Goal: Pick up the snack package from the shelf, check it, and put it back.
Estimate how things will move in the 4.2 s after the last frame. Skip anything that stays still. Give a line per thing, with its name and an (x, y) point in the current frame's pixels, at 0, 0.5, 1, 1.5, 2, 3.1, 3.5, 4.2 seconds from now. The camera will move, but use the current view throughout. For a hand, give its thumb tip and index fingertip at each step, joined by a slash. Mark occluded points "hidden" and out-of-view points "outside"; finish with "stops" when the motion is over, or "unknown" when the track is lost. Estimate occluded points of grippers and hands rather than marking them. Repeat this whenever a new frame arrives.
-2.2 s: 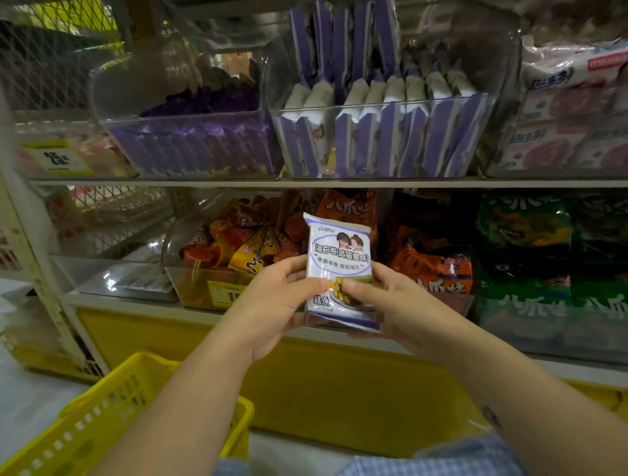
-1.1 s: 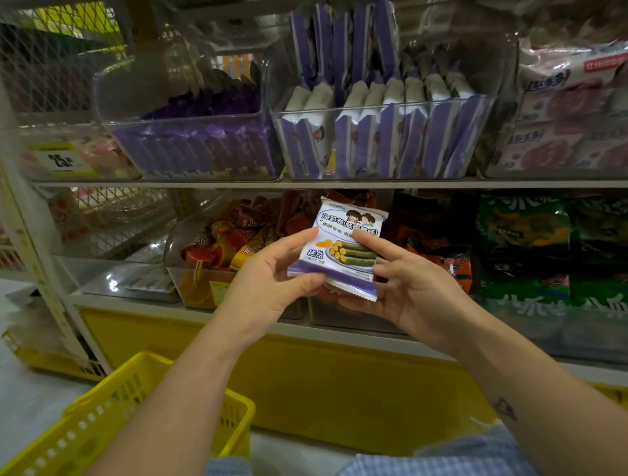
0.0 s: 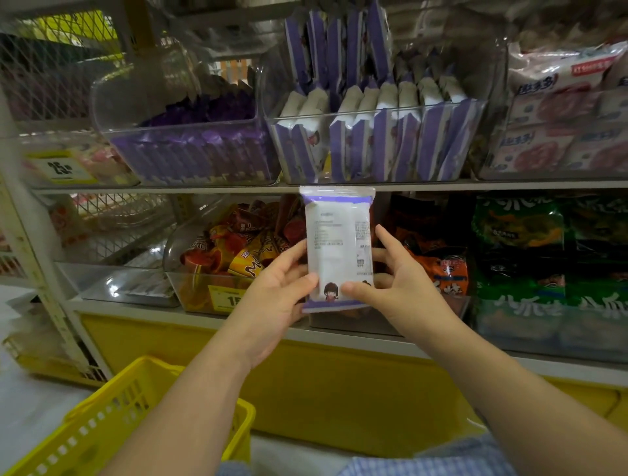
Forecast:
white and purple seaweed roll packet: (338, 248) (311, 252) (308, 252) (325, 254) (321, 261) (306, 60) (324, 101) (311, 138)
left hand: (318, 275)/(319, 237) (305, 269)/(305, 234) (295, 265)/(304, 244) (336, 287)/(314, 229) (305, 268)/(321, 254) (314, 25)/(309, 25) (340, 85)/(334, 64) (322, 107)/(332, 124)
right hand: (336, 284)/(370, 216) (328, 298)/(334, 233) (343, 282)/(336, 248) (336, 277)/(328, 240) (336, 282)/(323, 246) (342, 82)/(334, 94) (341, 116)/(323, 122) (338, 115)/(326, 126)

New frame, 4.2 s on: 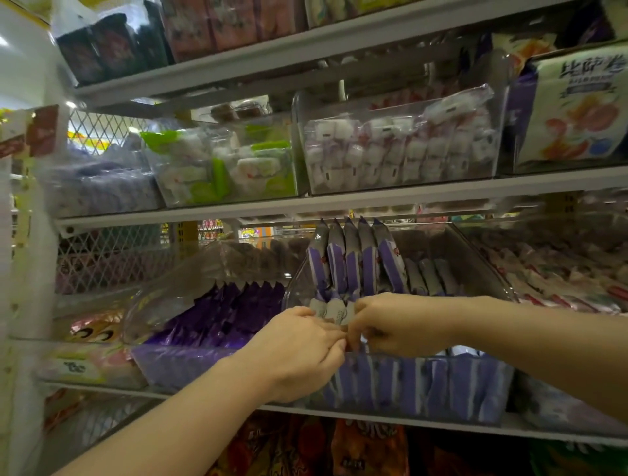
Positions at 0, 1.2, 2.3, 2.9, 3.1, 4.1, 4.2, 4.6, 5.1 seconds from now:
white and purple seaweed roll packet: (334, 361) hidden (357, 369) stops
white and purple seaweed roll packet: (360, 358) (344, 437) outside outside outside outside outside outside outside
left hand: (345, 338)/(354, 341) (346, 445)/(341, 401) outside outside outside outside outside outside outside
right hand: (361, 341)/(349, 350) (389, 468)/(403, 382) outside outside outside outside outside outside outside

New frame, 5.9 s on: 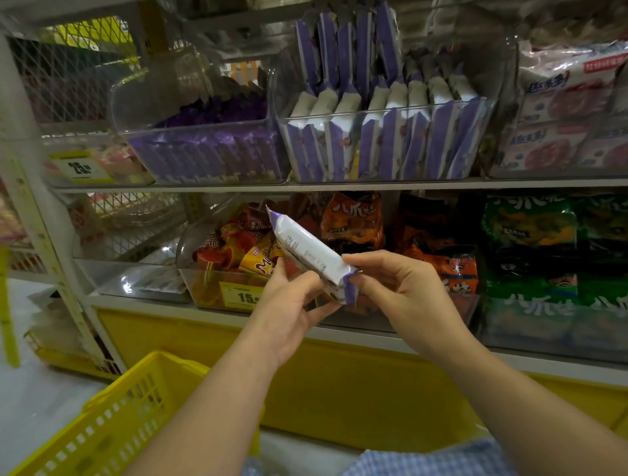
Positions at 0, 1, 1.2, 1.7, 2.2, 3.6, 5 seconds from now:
white and purple seaweed roll packet: (312, 253) (320, 219) (324, 181) (346, 34) (352, 64) (347, 126) hidden
white and purple seaweed roll packet: (372, 133) (372, 133) (372, 133) (372, 133) (372, 133) (374, 134) (359, 56)
left hand: (333, 277)/(316, 239) (329, 254)/(317, 213) (339, 235)/(292, 161) (352, 49)/outside (363, 52)/(357, 46) (350, 96)/(347, 126) (303, 46)/(349, 84)
right hand: (349, 276)/(338, 256) (375, 247)/(368, 231) (371, 230)/(387, 171) (343, 90)/(347, 68) (361, 73)/(363, 87) (373, 115)/(359, 131) (392, 33)/(384, 39)

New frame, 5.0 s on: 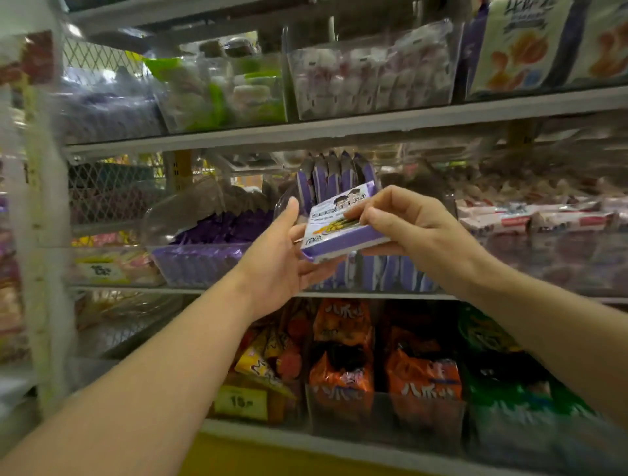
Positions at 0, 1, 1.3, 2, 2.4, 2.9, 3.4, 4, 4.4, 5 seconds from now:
white and purple seaweed roll packet: (341, 224) (353, 392) (347, 406) (354, 414) (337, 400) (347, 398) (345, 393) (324, 387) (328, 379) (307, 365)
left hand: (303, 207)/(336, 227) (347, 370)/(355, 360) (324, 365)/(338, 362) (319, 368)/(343, 371) (291, 354)/(315, 358) (325, 398)/(344, 386) (325, 397)/(330, 378) (303, 352)/(350, 363) (325, 375)/(332, 352) (283, 355)/(293, 331)
right hand: (363, 212)/(356, 223) (360, 359)/(344, 354) (353, 367)/(335, 366) (374, 345)/(348, 362) (356, 406)/(338, 415) (367, 396)/(343, 407) (362, 395)/(341, 402) (333, 397)/(323, 351) (326, 418)/(346, 332) (366, 372)/(359, 363)

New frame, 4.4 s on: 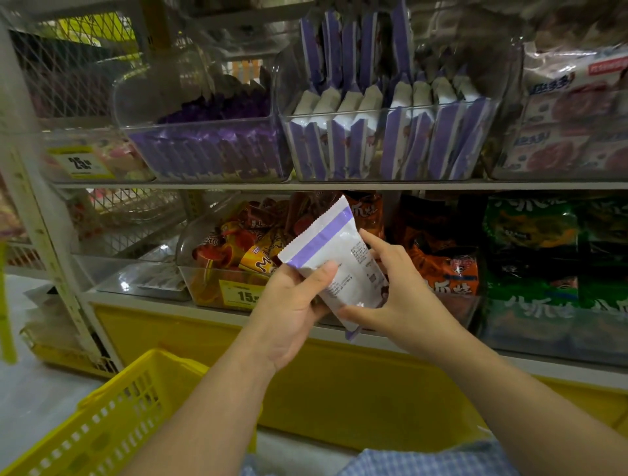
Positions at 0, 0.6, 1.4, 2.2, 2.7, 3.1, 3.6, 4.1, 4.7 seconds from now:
white and purple seaweed roll packet: (339, 267) (314, 252) (337, 253) (309, 252) (313, 244) (315, 229) (353, 71) (371, 60) (374, 75)
left hand: (335, 264)/(343, 243) (288, 244)/(298, 222) (300, 253)/(306, 246) (328, 277)/(302, 233) (302, 254)/(290, 227) (287, 229)/(303, 218) (334, 74)/(337, 34) (370, 29)/(365, 32) (383, 38)/(366, 47)
right hand: (335, 307)/(359, 223) (381, 261)/(373, 254) (392, 249)/(380, 251) (350, 269)/(350, 261) (364, 261)/(354, 255) (365, 254)/(357, 247) (380, 125)/(369, 100) (393, 108)/(381, 117) (404, 107)/(374, 121)

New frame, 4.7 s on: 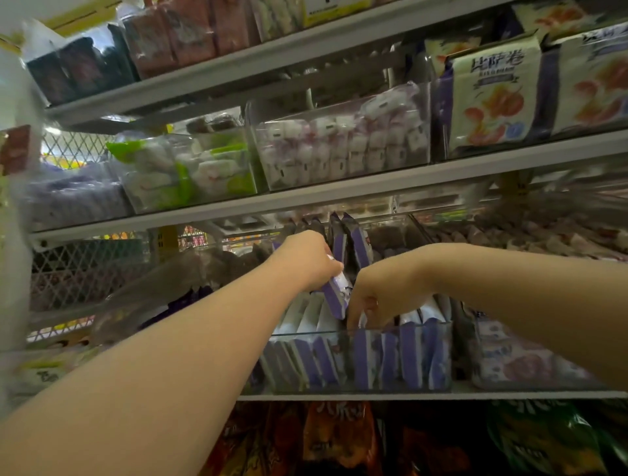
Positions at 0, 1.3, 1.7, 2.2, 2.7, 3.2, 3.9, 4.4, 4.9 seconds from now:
white and purple seaweed roll packet: (336, 290) hidden (349, 344) stops
white and purple seaweed roll packet: (364, 348) (345, 286) (305, 447) outside outside outside outside outside outside
left hand: (339, 262)/(327, 265) (300, 280)/(337, 310) (316, 442)/(320, 407) outside outside outside outside outside outside
right hand: (367, 319)/(342, 329) (393, 247)/(367, 248) (347, 425)/(340, 397) (361, 471)/(337, 467) (384, 466)/outside outside (409, 475)/outside outside (400, 471)/outside

